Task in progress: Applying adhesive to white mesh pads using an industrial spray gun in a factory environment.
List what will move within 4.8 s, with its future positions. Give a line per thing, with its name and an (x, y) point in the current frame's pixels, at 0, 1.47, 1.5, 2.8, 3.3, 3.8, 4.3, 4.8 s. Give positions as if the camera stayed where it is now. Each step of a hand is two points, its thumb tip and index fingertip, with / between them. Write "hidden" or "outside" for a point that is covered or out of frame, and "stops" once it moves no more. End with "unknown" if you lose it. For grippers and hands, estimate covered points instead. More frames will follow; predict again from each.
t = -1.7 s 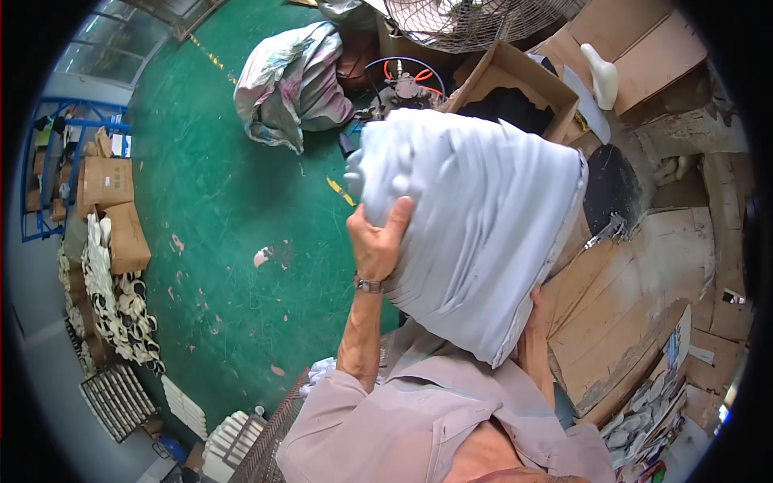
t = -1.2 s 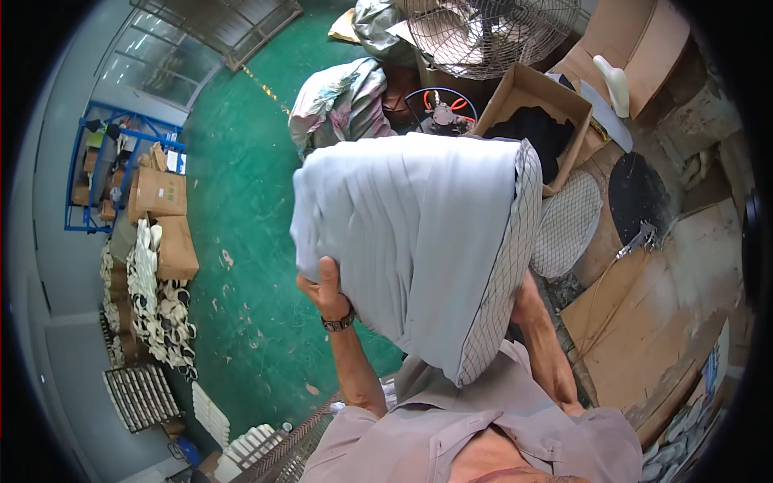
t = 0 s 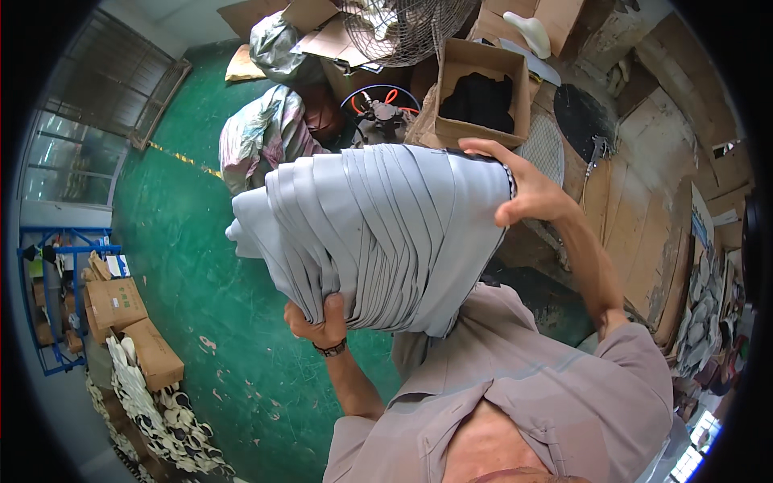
stack of grey mesh-topped covers: (405, 238) (436, 230) (438, 232) (454, 259) (467, 241) (532, 195) (513, 186) (490, 173)
smaller bunch of grey covers: (268, 235) (324, 205) (322, 204) (362, 190) stops
left hand: (334, 292)/(321, 285) (356, 243)/(349, 239) (359, 245)/(350, 240) (346, 226)/(328, 220) (383, 263)/(393, 269) (438, 224)/(461, 202) (471, 209)/(489, 185) (475, 205)/(492, 183)
right hand: (496, 223)/(467, 150) (475, 193)/(450, 160) (470, 192)/(444, 162) (482, 230)/(472, 195) (536, 250)/(535, 218) (615, 214)/(613, 187) (598, 247)/(609, 215) (555, 244)/(572, 167)

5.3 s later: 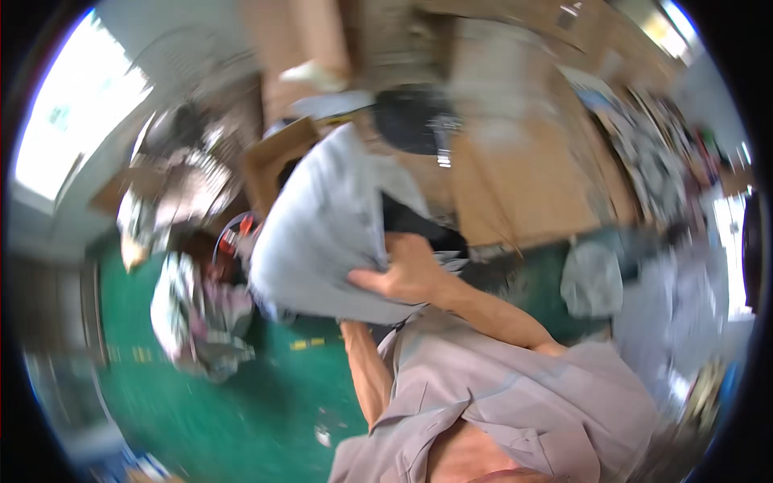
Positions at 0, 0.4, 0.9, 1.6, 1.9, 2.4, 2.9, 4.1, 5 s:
stack of grey mesh-topped covers: (338, 235) (432, 192) (540, 138) (516, 178) (527, 173) stops
metal spray gun with green collar: (443, 135) (443, 135) (443, 135) (443, 135) (443, 135) (443, 135) (443, 131) (629, 240) (660, 234)
white mesh pad with grey skirt: hidden hidden (551, 141) (522, 169) (536, 167) stops
left hand: (316, 313)/(326, 288) (373, 224)/(382, 212) (533, 159)/(497, 137) (514, 197)/(488, 190) (525, 198)/(502, 193) (446, 208)/(435, 204) (440, 159)/(450, 161) (572, 267)/(574, 255) (535, 231)/(539, 197)
right hand: (363, 276)/(366, 245) (464, 209)/(491, 180) (573, 137)/(560, 130) (536, 207)/(531, 211) (541, 198)/(542, 192) (537, 253)/(537, 253) (519, 278)/(522, 272) (625, 250)/(626, 231) (648, 256)/(651, 231)

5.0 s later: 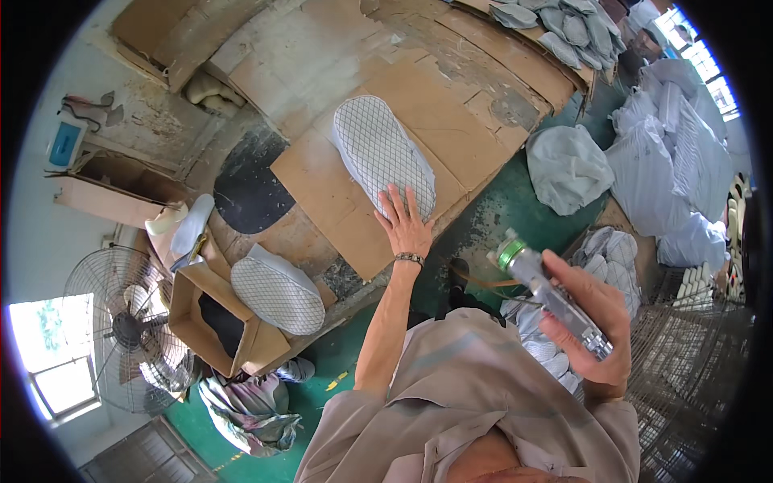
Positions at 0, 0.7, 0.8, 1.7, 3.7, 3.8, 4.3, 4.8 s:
metal spray gun with green collar: (552, 296) (564, 295) (572, 290) (593, 319) (583, 200) (588, 191) (617, 191) (621, 208)
white mesh pad with grey skirt: (383, 157) (383, 157) (383, 157) (383, 157) (383, 157) (381, 160) (391, 153) (376, 72)
left hand: (431, 224)/(408, 188) (379, 320)/(379, 319) (378, 334)/(379, 332) (389, 322)/(389, 320) (391, 234)/(393, 234) (391, 234)/(393, 234) (387, 224)/(389, 224) (346, 51)/(350, 50)
right hand: (540, 323)/(551, 252) (555, 332)/(566, 270) (564, 325)/(576, 265) (583, 347)/(585, 301) (592, 239)/(585, 196) (597, 220)/(593, 182) (620, 221)/(609, 179) (604, 245)/(605, 203)

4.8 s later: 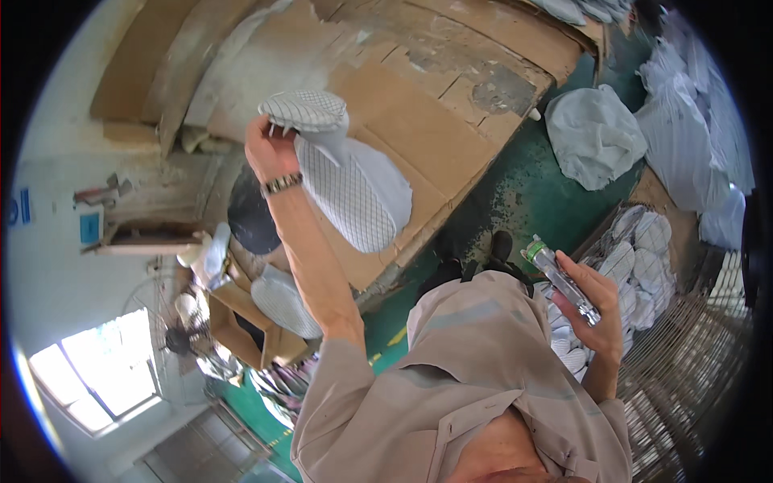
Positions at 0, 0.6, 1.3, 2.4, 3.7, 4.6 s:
metal spray gun with green collar: (562, 280) (564, 288) (517, 293) (393, 386) (468, 407) (532, 386)
white mesh pad with grey skirt: (307, 115) (412, 51) (421, 76) stops
left hand: (261, 117)/(266, 113) (429, 103)/(422, 100) (381, 203)/(349, 195) (384, 225)/(347, 222) (406, 317)/(408, 317) (373, 266)/(374, 260)
right hand: (558, 300)/(561, 253) (557, 304)/(568, 262) (521, 314)/(509, 255) (384, 402)/(400, 357) (470, 421)/(473, 384) (530, 397)/(539, 357)

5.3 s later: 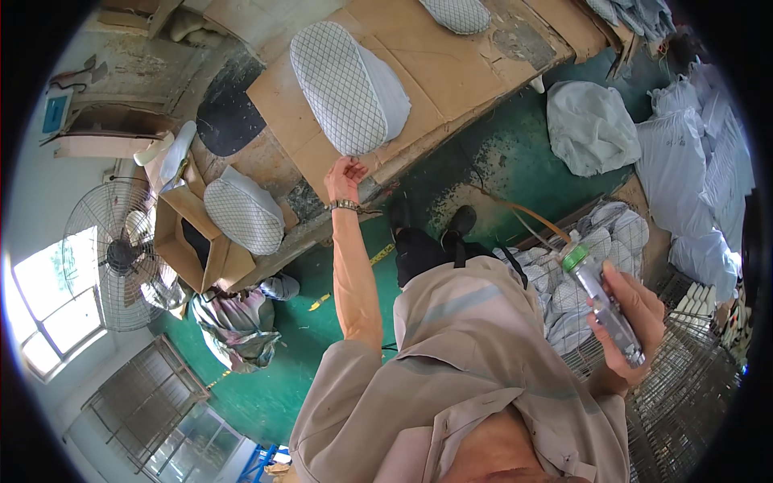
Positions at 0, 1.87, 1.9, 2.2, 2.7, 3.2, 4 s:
metal spray gun with green collar: (601, 303) (607, 180) (605, 179) (596, 187) (567, 229) (338, 200) (244, 225)
white mesh pad with grey skirt: (338, 88) outside outside (511, 14) stops
left hand: (345, 158)/(349, 158) (509, 5)/(503, 6) (513, 27)/(506, 27) (380, 95)/(355, 76) (374, 110)/(343, 93) (383, 116)/(347, 95) (387, 146)/(355, 116)
right hand: (594, 318)/(612, 259) (596, 202)/(611, 154) (596, 201)/(609, 153) (596, 207)/(598, 154) (558, 256)/(567, 189) (336, 244)/(347, 132) (242, 251)/(264, 153)

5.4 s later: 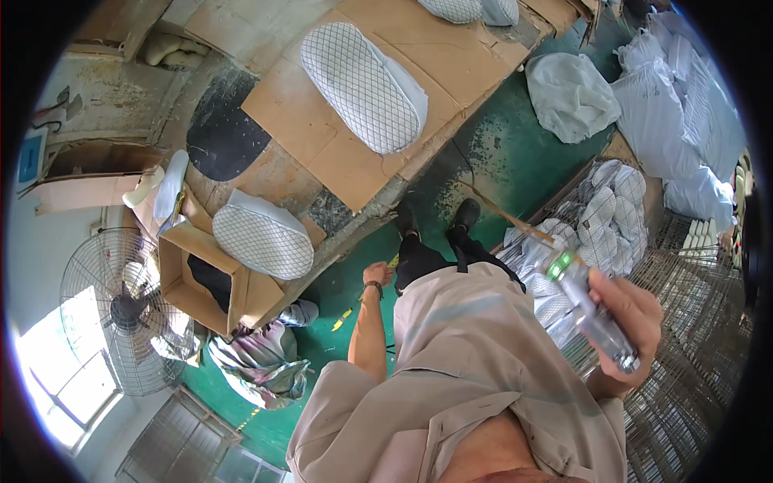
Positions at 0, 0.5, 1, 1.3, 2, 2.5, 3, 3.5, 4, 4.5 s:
metal spray gun with green collar: (591, 310) (612, 313) (648, 265) (659, 253) (668, 214) (642, 127) (633, 114) (636, 125) (625, 152) (564, 152)
white mesh pad with grey skirt: (359, 88) (359, 88) (359, 88) (357, 89) (355, 89) (369, 24) outside outside stops
left hand: (385, 263)/(386, 263) (388, 224)/(390, 221) (372, 160)/(372, 156) (376, 158)/(377, 156) (373, 159)/(377, 163) (365, 71)/(360, 63) outside (385, 82)/(355, 65) (403, 107)/(358, 89) unknown
right hand: (587, 325)/(600, 268) (609, 333)/(614, 280) (643, 282)/(650, 230) (657, 278)/(657, 228) (675, 231)/(660, 185) (647, 152)/(636, 97) (637, 142)/(629, 86) (638, 146)/(631, 98) (625, 171)/(619, 123) (566, 173)/(555, 115)

